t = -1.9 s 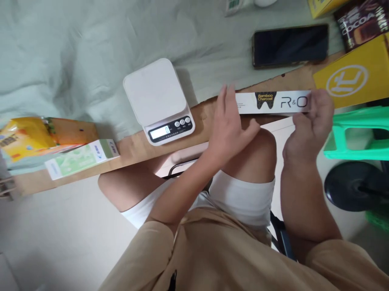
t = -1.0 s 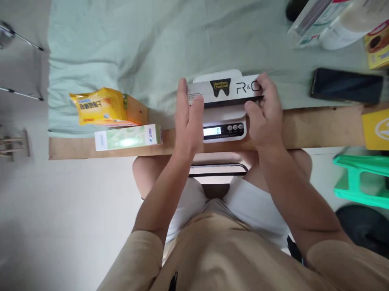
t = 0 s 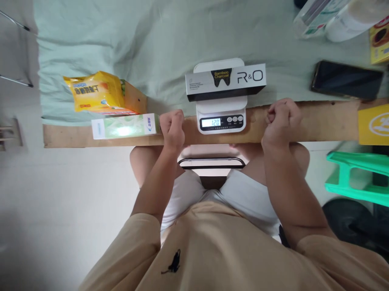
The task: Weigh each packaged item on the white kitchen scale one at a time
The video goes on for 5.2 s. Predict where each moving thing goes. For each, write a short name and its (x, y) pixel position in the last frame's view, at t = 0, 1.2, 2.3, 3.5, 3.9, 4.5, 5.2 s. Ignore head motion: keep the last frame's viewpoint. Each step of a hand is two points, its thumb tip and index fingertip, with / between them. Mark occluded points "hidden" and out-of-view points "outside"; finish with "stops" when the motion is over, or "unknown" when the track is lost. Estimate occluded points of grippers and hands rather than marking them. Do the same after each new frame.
white R&O toothpaste box: (226, 82) (150, 122) (116, 124) stops
blue Yunnan Baiyao toothpaste box: hidden hidden hidden hidden (380, 78) (228, 71) (221, 82)
left hand: (181, 105)/(173, 129) (85, 157)/(100, 115) (134, 183)/(110, 151) outside/(383, 130) (252, 69)/(261, 71) (155, 73)/(146, 35) (164, 108)/(150, 81)

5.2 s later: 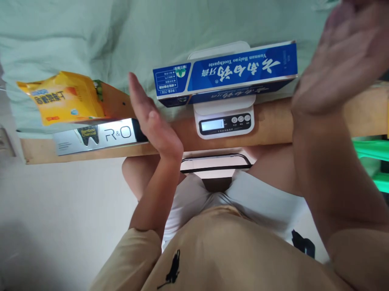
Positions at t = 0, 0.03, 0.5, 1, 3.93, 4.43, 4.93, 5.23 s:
pink and white toothpaste box: hidden hidden hidden hidden hidden hidden outside (242, 62)
left hand: (154, 114)/(132, 80) (154, 121)/(138, 92) (163, 130)/(158, 147) (170, 119)/(154, 94) (307, 191)/(321, 157) (343, 181)/(338, 148) (327, 111)/(302, 48) (154, 75)/(163, 59)
right hand: outside outside outside/(329, 103) (333, 86)/(318, 79) unknown

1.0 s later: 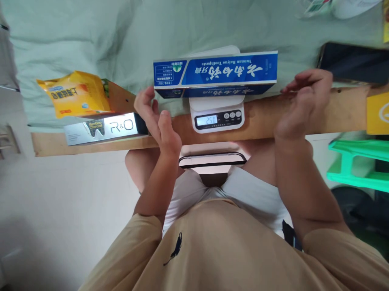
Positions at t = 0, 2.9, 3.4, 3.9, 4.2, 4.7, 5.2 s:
pink and white toothpaste box: hidden hidden hidden (374, 84) (224, 65) (212, 65) (215, 66)
left hand: (167, 112)/(153, 92) (287, 177)/(298, 146) (313, 166)/(312, 139) (273, 100)/(268, 55) (152, 75)/(161, 63) (169, 85)/(163, 46) (171, 94)/(170, 56)

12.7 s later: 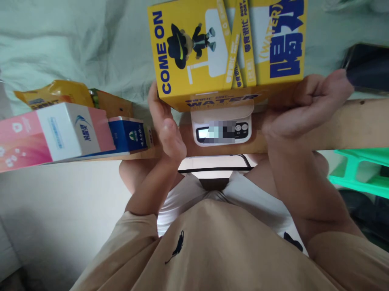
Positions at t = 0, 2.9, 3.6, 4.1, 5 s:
yellow COME ON water carton: (227, 52) (139, 52) (135, 54) (130, 61) (133, 60)
left hand: (168, 122)/(161, 78) (193, 146)/(152, 111) (217, 176)/(216, 166) (217, 172)/(215, 163) (254, 172)/(260, 166)
right hand: (349, 68)/(300, 107) outside/(150, 4) (143, 7)/(147, 15) outside/(142, 13) unknown

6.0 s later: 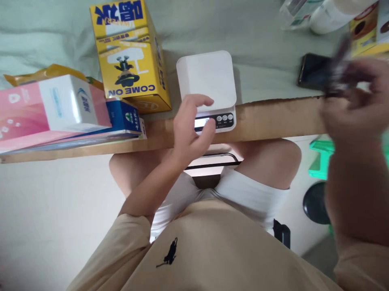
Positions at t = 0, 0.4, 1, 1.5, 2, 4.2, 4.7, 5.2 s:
brown cocoa snack packet: (338, 66) (209, 85) (207, 81) (207, 81) (206, 86) (63, 99) stops
black smartphone: (319, 72) (319, 72) (319, 72) (319, 72) (319, 72) (310, 68) (307, 67) (293, 64)
left hand: (214, 123)/(212, 105) (215, 107)/(203, 58) (194, 112)/(192, 105) (187, 129)/(173, 146) (197, 133)/(182, 146) (201, 140)/(189, 154) stops
right hand: (294, 105)/(307, 66) (216, 100)/(204, 80) (278, 51)/(260, 72) (278, 46)/(274, 80) (210, 95)/(211, 77) (317, 89)/(317, 69) (333, 103)/(335, 66) unknown

